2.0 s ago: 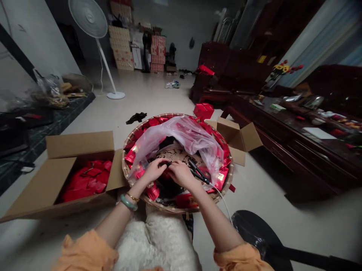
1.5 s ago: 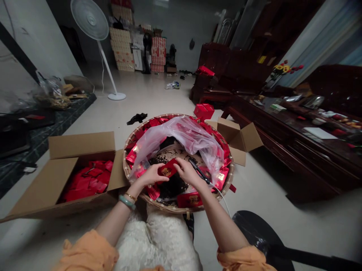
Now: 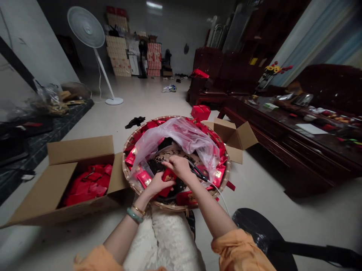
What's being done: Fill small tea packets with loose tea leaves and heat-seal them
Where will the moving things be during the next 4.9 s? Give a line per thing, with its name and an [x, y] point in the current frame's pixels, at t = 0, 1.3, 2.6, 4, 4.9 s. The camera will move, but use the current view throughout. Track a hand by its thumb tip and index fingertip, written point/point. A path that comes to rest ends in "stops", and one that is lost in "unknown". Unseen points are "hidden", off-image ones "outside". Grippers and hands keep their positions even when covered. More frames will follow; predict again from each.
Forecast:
black corded heat sealer: [198, 173] [187, 170] [170, 166] [173, 166] [179, 168]
left hand: [177, 183]/[172, 178] [163, 168]/[170, 177] [163, 171]/[171, 184] stops
right hand: [162, 163]/[169, 165] [188, 171]/[193, 163] [171, 166]/[172, 171] [173, 167]/[174, 170] [179, 165]/[180, 163]

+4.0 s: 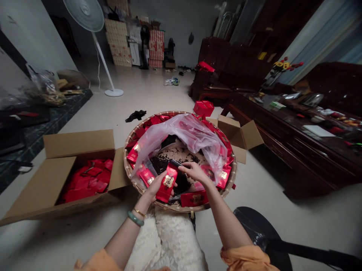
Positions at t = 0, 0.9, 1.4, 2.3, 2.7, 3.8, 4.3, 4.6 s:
red tea packet with gold label: [167, 184] [169, 184] [169, 187] [154, 185] [159, 186] [155, 184] [161, 193] [161, 193]
black corded heat sealer: [180, 168] [186, 169] [188, 171] [196, 176] stops
left hand: [167, 171]/[176, 182] [169, 172]/[176, 185] [170, 174]/[178, 183] [152, 177]/[151, 167] [151, 176]/[156, 164] [146, 173]/[150, 172] [168, 178]/[166, 187] [167, 173]/[167, 181]
right hand: [178, 167]/[178, 169] [184, 165]/[185, 163] [175, 168]/[175, 173] [175, 169]/[175, 172] [161, 187]/[160, 176] [167, 175]/[165, 170] [170, 176]/[170, 174] [174, 174]/[170, 174]

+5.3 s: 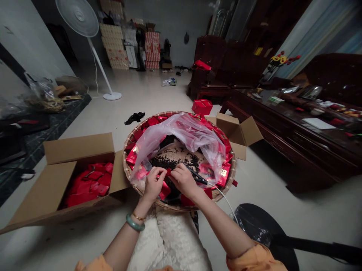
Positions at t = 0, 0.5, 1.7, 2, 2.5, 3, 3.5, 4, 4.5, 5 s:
red tea packet with gold label: [166, 186] [166, 186] [170, 175] [170, 177] [170, 173] [168, 174] [161, 172] [156, 172] stops
black corded heat sealer: [197, 176] [197, 176] [197, 176] [197, 176] [197, 176] [197, 176] [187, 172] [204, 168] stops
left hand: [165, 171]/[166, 174] [168, 171]/[168, 175] [159, 179]/[166, 167] [163, 181]/[170, 170] [165, 179]/[167, 166] [168, 180]/[167, 167] [162, 175]/[161, 164] [160, 171]/[155, 163] stops
right hand: [169, 175]/[170, 180] [164, 182]/[169, 189] [173, 176]/[168, 172] [173, 173]/[167, 176] [182, 165]/[171, 170] [171, 172]/[170, 166] [192, 177]/[192, 163] [191, 169]/[188, 158] [169, 146]/[171, 140] [162, 150]/[161, 145]

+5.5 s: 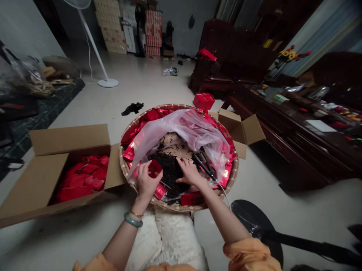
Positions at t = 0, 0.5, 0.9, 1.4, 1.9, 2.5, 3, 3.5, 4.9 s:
red tea packet with gold label: [154, 169] [157, 170] [156, 173] [155, 177] [158, 175] [157, 171] [159, 173] [162, 172] hidden
handful of dark tea leaves: hidden hidden [175, 177] [184, 172] [186, 171] [164, 165] [173, 172] [182, 166] [167, 160]
left hand: [160, 170]/[152, 160] [161, 171]/[155, 159] [161, 173]/[154, 163] [153, 165]/[153, 168] [157, 166]/[165, 160] [150, 162]/[156, 157] [154, 165]/[159, 158] [160, 165]/[164, 157] unknown
right hand: [178, 181]/[177, 157] [172, 183]/[171, 168] [173, 181]/[170, 174] [185, 166]/[182, 166] [188, 163]/[187, 165] [162, 173]/[163, 161] [173, 178]/[171, 172] [187, 158]/[182, 157] [172, 147]/[164, 151]

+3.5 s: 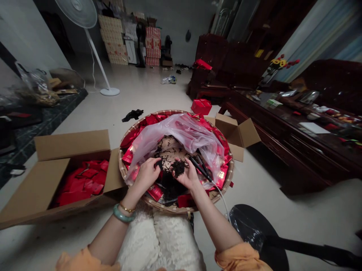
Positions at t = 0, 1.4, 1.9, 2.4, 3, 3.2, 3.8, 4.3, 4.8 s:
red tea packet with gold label: [159, 173] hidden [161, 170] [162, 169] [161, 171] [161, 172] [161, 173] [166, 168] [165, 168]
handful of dark tea leaves: [178, 167] [163, 161] [163, 161] hidden hidden hidden hidden hidden hidden
right hand: [183, 159]/[178, 159] [167, 149]/[161, 153] [166, 161]/[157, 156] [167, 162]/[160, 153] [165, 172]/[160, 174] [163, 172]/[164, 173] [160, 174]/[165, 171] [168, 172]/[170, 167] [167, 169]/[167, 167]

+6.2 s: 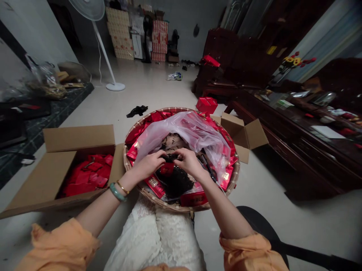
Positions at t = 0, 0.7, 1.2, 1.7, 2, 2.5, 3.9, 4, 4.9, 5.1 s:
red tea packet with gold label: [166, 169] [166, 170] [167, 171] [169, 168] [171, 174] [170, 177] [172, 176] [171, 175] [165, 172] [165, 171]
left hand: [164, 163]/[165, 163] [163, 165]/[163, 166] [163, 168]/[164, 168] [168, 164]/[168, 152] [174, 167]/[176, 167] [171, 167]/[171, 167] [177, 173]/[177, 173] [174, 170]/[175, 172] [162, 164]/[171, 169] [165, 167]/[167, 163]
right hand: [176, 161]/[171, 155] [179, 159]/[174, 153] [174, 158]/[175, 160] [169, 162]/[169, 163] [173, 162]/[174, 165] [172, 166]/[173, 168] [191, 153]/[192, 156] [196, 160]/[201, 156] [182, 171]/[180, 164] [173, 177]/[173, 165]

